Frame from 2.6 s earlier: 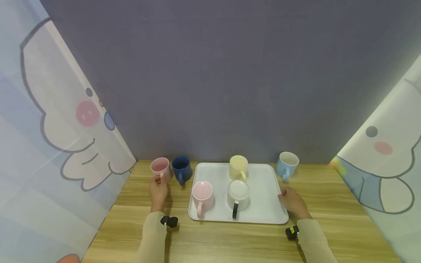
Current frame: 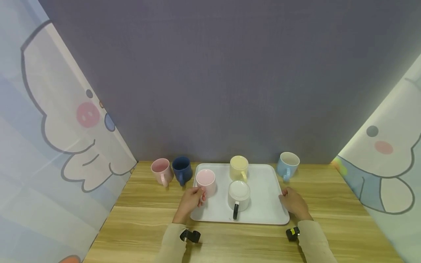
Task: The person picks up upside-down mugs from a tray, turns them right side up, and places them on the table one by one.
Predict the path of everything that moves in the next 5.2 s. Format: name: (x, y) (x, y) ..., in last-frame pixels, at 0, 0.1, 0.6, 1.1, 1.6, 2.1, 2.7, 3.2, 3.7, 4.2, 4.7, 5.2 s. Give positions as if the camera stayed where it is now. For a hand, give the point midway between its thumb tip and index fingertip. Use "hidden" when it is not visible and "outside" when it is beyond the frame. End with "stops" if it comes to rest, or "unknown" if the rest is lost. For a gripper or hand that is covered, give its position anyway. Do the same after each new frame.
large pink mug: (206, 183) (207, 183) (208, 182) (209, 175) (212, 167) (215, 164) (216, 165) (216, 162) (216, 160) (217, 160) stops
left hand: (203, 196) (203, 195) (203, 193) (205, 186) (208, 176) (210, 173) (210, 175) (211, 174) (204, 175) (205, 175) (208, 174) (211, 176)

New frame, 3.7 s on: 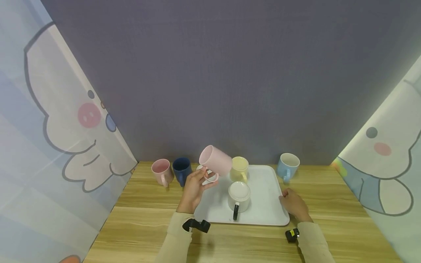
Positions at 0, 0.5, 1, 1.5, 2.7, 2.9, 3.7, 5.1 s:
large pink mug: (216, 161) (218, 160) (218, 160) (220, 161) (229, 162) (230, 162) (232, 162) (303, 171)
left hand: (205, 176) (205, 175) (208, 175) (211, 176) (222, 177) (222, 178) (230, 181) (189, 194)
right hand: (285, 199) (285, 199) (285, 199) (285, 200) (241, 183) (243, 182) (242, 179) (309, 189)

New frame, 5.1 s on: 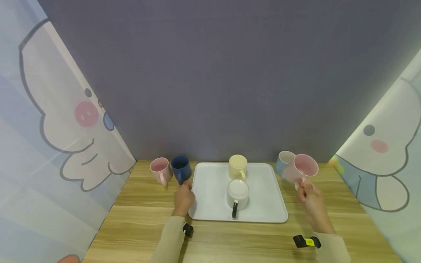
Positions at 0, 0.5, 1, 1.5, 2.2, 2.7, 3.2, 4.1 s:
right hand: (307, 186) (310, 185) (309, 185) (311, 182) (310, 181) (309, 181) (275, 178) (243, 179)

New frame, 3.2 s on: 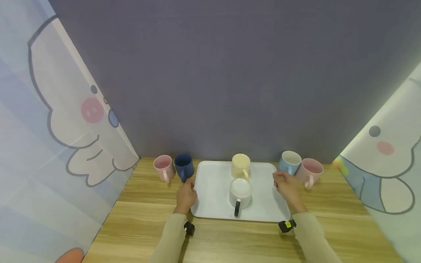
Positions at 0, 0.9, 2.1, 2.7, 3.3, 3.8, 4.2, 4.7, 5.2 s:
yellow mug: (241, 166) (241, 166) (243, 167) (243, 167) (244, 161) (244, 157) (245, 156) (245, 154) (248, 152)
right hand: (278, 178) (245, 178) (252, 178) (253, 180) (254, 170) (256, 167) (257, 167) (257, 165) (260, 165)

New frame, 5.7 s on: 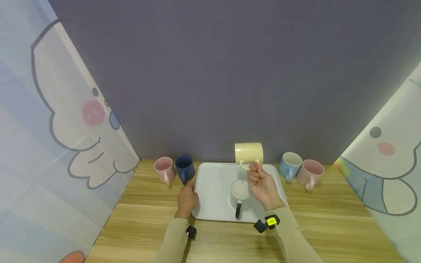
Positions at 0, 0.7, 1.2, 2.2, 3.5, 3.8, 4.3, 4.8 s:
yellow mug: (249, 153) (241, 155) (238, 157) (228, 160) (172, 186) (174, 188) (175, 187) (176, 183)
left hand: (193, 193) (232, 175) (231, 173) (227, 175) (168, 202) (170, 203) (173, 203) (176, 199)
right hand: (261, 167) (253, 170) (251, 172) (249, 178) (286, 193) stops

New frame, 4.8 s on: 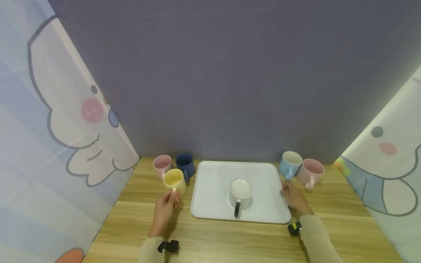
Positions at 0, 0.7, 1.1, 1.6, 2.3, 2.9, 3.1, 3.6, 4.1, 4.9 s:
white mug with black handle: (240, 194) (240, 194) (240, 194) (240, 194) (241, 193) (241, 193) (240, 193) (240, 191) (239, 186) (238, 172)
left hand: (175, 198) (174, 192) (175, 188) (222, 200) (239, 212) (243, 209) (243, 208) (241, 203) (240, 197) (241, 182)

